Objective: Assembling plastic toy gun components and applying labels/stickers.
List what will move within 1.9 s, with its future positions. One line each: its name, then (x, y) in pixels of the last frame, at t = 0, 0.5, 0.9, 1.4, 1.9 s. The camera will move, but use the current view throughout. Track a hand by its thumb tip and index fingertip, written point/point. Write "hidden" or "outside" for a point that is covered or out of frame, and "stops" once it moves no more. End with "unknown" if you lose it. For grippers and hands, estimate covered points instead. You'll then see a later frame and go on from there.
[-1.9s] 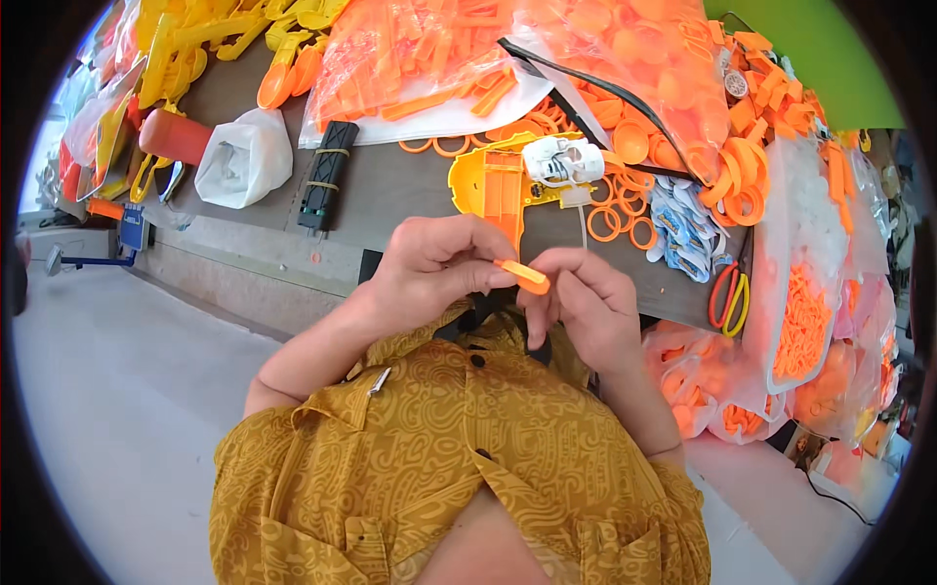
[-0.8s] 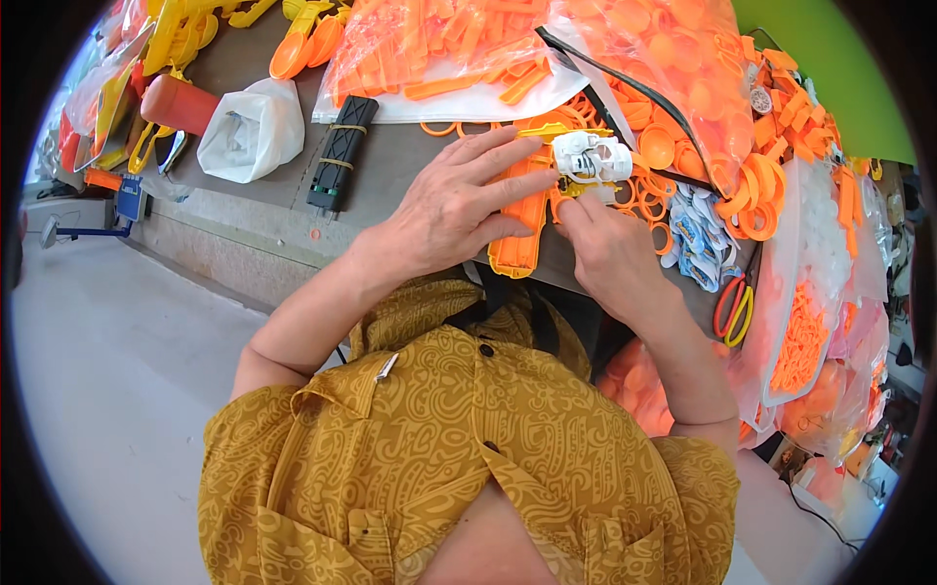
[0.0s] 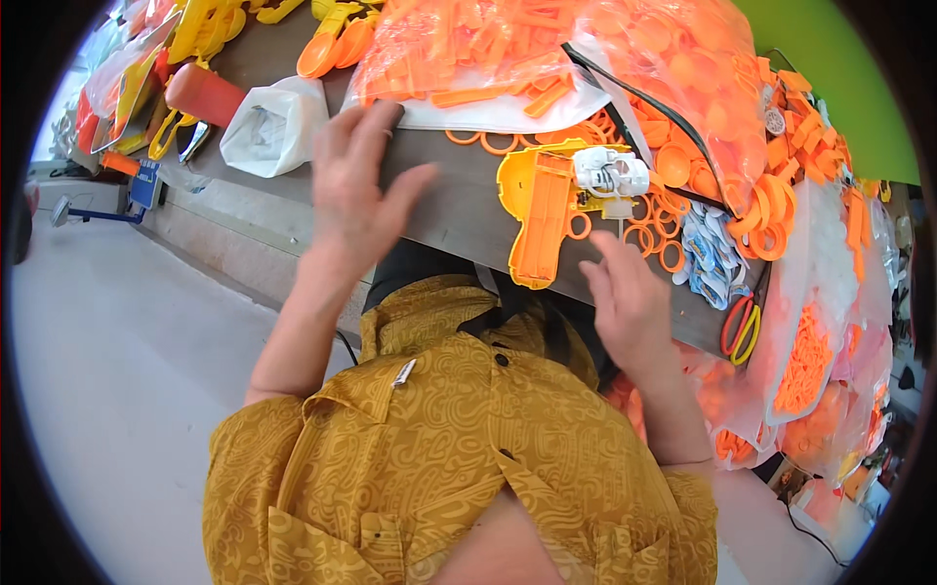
black block with rubber bands: (388, 117) (380, 140) (524, 86) (524, 97) (402, 80)
left hand: (425, 166)/(402, 105) (400, 149)/(398, 111) (551, 116)/(542, 84) (551, 146)/(546, 89) (426, 96)/(441, 63)
right hand: (581, 276)/(589, 242) (512, 297)/(533, 241) (520, 297)/(535, 259) (511, 299)/(529, 265) (480, 287)/(505, 255)

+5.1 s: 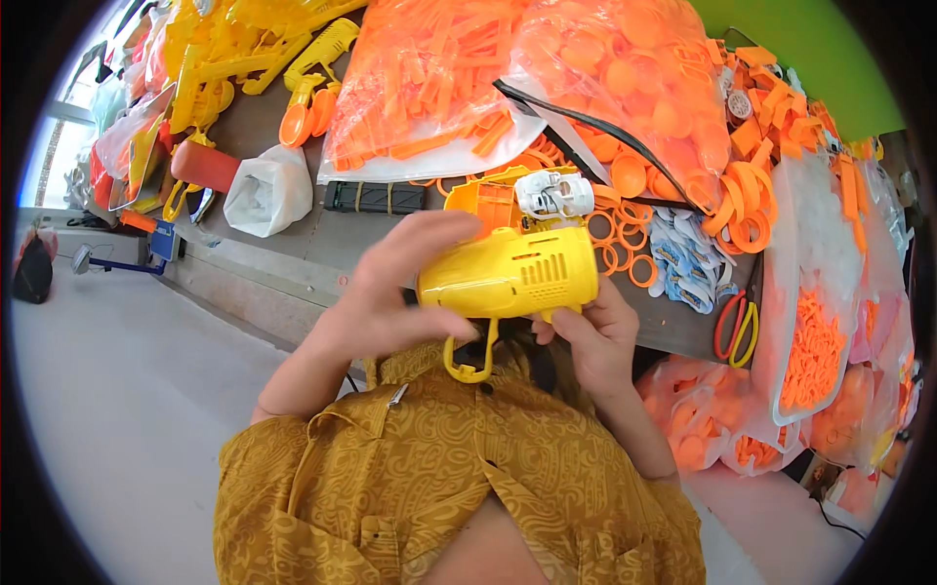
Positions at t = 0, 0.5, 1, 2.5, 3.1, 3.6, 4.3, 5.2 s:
orange ring trigger: (528, 251) (528, 251) (528, 251) (519, 279) hidden hidden hidden hidden
yellow toy gun body with orange grip and white mechanism: (505, 202) (505, 202) (505, 202) (483, 292) (510, 269) (481, 304) stops
yellow vented gun shell half: (508, 275) (529, 203) (526, 204) (519, 227) (516, 325) (458, 358) (468, 358) (487, 346)
left hand: (450, 297)/(463, 206) (516, 243)/(523, 163) (510, 239)/(511, 171) (496, 260)/(483, 177) (476, 354)/(487, 267) (458, 371)/(464, 287) (457, 366)/(471, 282) (445, 384)/(436, 241)
right hand: (554, 310)/(557, 288) (589, 251)/(596, 221) (578, 251)/(586, 216) (564, 257)/(601, 199) (568, 344)/(625, 246) (494, 431)/(527, 261) (477, 415)/(530, 277) (521, 395)/(589, 288)

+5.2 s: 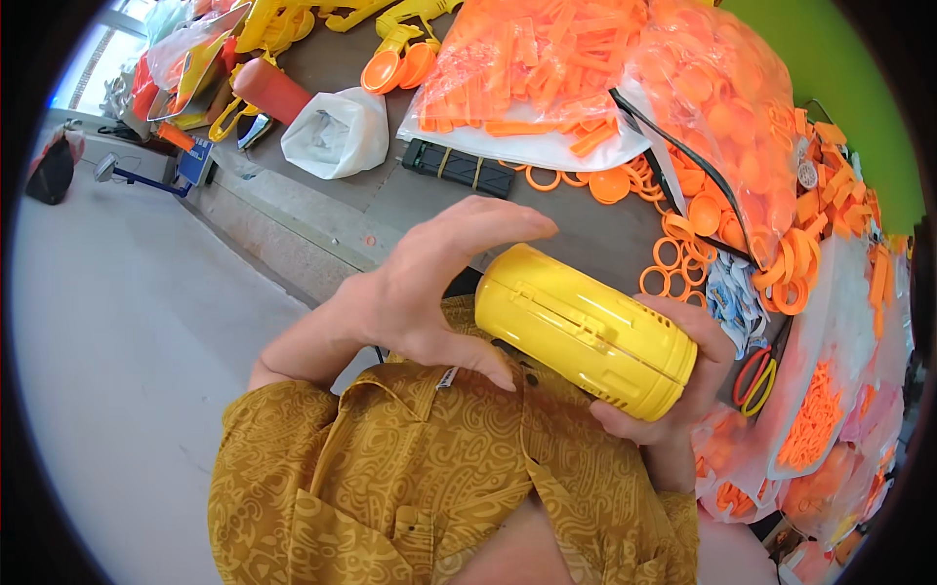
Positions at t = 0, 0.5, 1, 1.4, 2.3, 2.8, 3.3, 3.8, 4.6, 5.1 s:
orange ring trigger: hidden hidden hidden hidden (565, 258) (562, 253) (543, 233) (562, 262) (535, 281) (560, 255)
yellow toy gun body with orange grip and white mechanism: (589, 309) (596, 303) (599, 316) (612, 330) (526, 232) (526, 232) (502, 222) (516, 233) (505, 231) (522, 243)
yellow vented gun shell half: (568, 351) (569, 341) (577, 357) (583, 369) (486, 208) (488, 208) (459, 202) (470, 216) (456, 255) (493, 232)
left hand: (507, 379)/(549, 234) (496, 266)/(550, 223) (555, 364)/(568, 265) (544, 394)/(619, 296) (483, 259)/(534, 164) (484, 269)/(541, 175) (473, 262)/(509, 158) (484, 323)/(547, 182) (395, 288)/(513, 145) (461, 235)/(524, 157)
right hand: (579, 404)/(677, 317) (555, 393)/(678, 318) (553, 400)/(665, 320) (566, 404)/(654, 312) (570, 309)/(590, 237) (580, 256)/(583, 254) (655, 294)/(633, 231) (601, 360)/(621, 278) (553, 375)/(592, 299) (610, 344)/(602, 287)

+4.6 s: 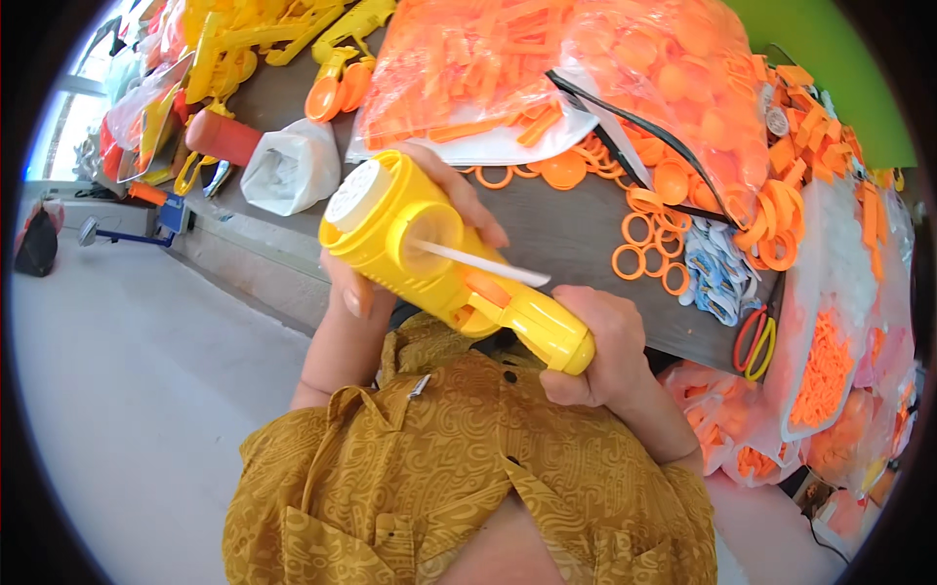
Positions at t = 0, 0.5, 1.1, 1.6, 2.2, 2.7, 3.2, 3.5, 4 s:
orange ring trigger: (485, 285) (507, 254) (500, 193) (526, 193) (529, 217) (527, 240) (526, 288) (509, 256) (525, 261)
yellow toy gun body with orange grip and white mechanism: (447, 241) (465, 250) (466, 215) (486, 215) (483, 231) (481, 248) (484, 285) (467, 265) (486, 265)
yellow vented gun shell half: (403, 273) (434, 245) (446, 208) (466, 210) (463, 225) (463, 242) (464, 277) (450, 259) (466, 260)
orange grip end cap: hidden hidden hidden (626, 232) (610, 267) (602, 299) (591, 350) (576, 305) (588, 309)
left hand: (348, 316)/(437, 155) (396, 256)/(459, 162) (415, 185)/(452, 144) (437, 170)/(472, 140) (448, 195)/(487, 157) (444, 209)/(497, 172) (446, 261)/(508, 219) (436, 236)/(477, 191) (455, 244)/(491, 195)
right hand: (526, 374)/(553, 292) (574, 336)/(563, 276) (679, 210)/(676, 193) (633, 259)/(633, 245) (622, 272)/(608, 224) (596, 317)/(595, 257) (588, 369)/(578, 322) (605, 311)/(606, 283) (629, 280)/(636, 269)

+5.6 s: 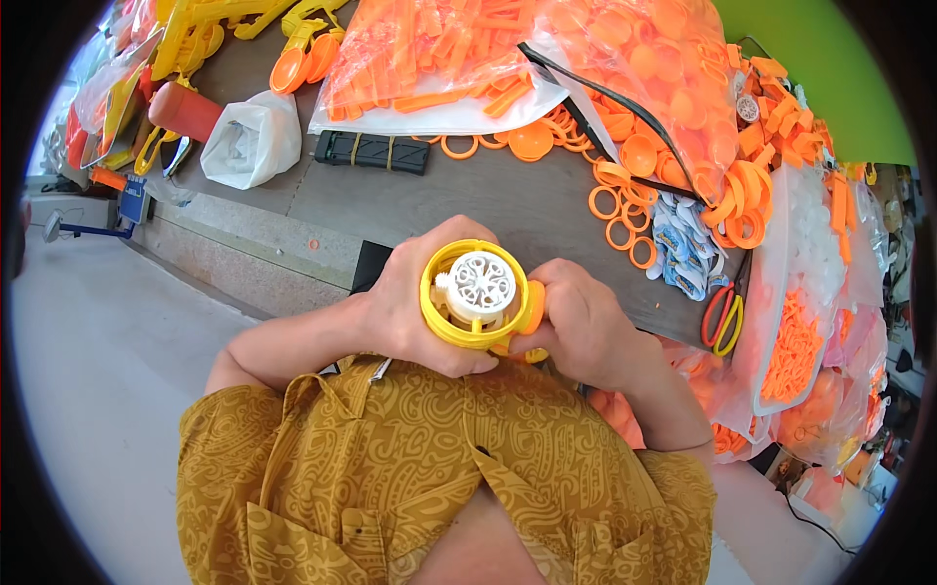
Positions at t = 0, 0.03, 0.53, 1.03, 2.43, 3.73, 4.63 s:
orange ring trigger: hidden hidden (484, 246) (529, 274) hidden (528, 341) (546, 325)
yellow toy gun body with orange grip and white mechanism: (474, 281) (473, 281) (441, 248) (489, 266) (511, 276) (493, 307) (513, 286)
yellow vented gun shell half: (468, 336) (468, 336) (423, 240) (472, 257) (524, 294) (497, 320) (517, 299)
orange grip end cap: hidden hidden (555, 290) (579, 330) hidden hidden hidden
small orange collar ring: (531, 307) (529, 307) (456, 194) (520, 220) (580, 298) hidden (576, 298)
large orange nozzle ring: hidden hidden hidden hidden (564, 231) (526, 263) (556, 244)
left hand: (484, 357)/(494, 256) (483, 359)/(493, 258) (409, 243)/(447, 175) (470, 251)/(501, 194) (550, 311)/(561, 246) (517, 332)/(540, 228) (541, 313)/(554, 193)
right hand: (506, 339)/(528, 295) (504, 343)/(526, 298) (638, 233)/(649, 215) (736, 216)/(742, 207) (578, 289)/(575, 220) (527, 317)/(546, 260) (576, 287)/(565, 200)

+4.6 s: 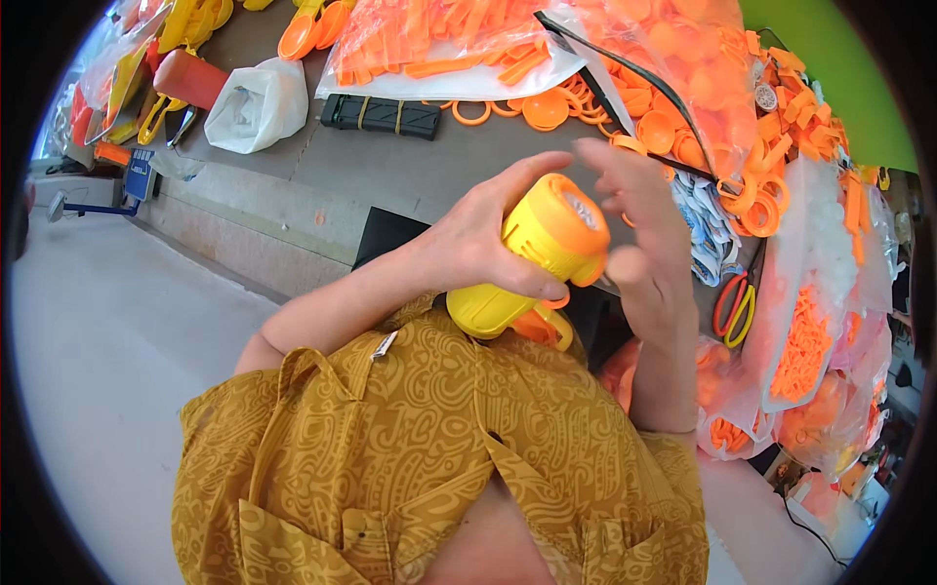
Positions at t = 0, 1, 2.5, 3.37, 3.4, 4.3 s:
orange ring trigger: (556, 298) (557, 245) hidden (535, 232) (533, 232) (555, 219)
yellow toy gun body with orange grip and white mechanism: (523, 256) (561, 201) (534, 209) (535, 193) (536, 192) (555, 177)
yellow vented gun shell half: (527, 269) (573, 194) (547, 204) (548, 186) (549, 186) (568, 168)
orange grip end cap: hidden (476, 289) (465, 287) (469, 272) (469, 271) (483, 261)
small orange collar ring: (589, 271) (608, 250) (565, 246) (583, 234) (584, 234) (600, 222)
large orange nozzle ring: (570, 214) (668, 202) (609, 193) (634, 180) (635, 180) (649, 176)
left hand: (553, 284)/(568, 163) (462, 87)/(458, 87) (532, 234)/(533, 140) (310, 30)/(311, 14) (312, 31)/(312, 17) outside
right hand: (593, 253)/(580, 167) (679, 199)/(648, 165) (616, 190)/(595, 161) (652, 183)/(618, 159) (651, 183)/(618, 159) (663, 173)/(630, 149)

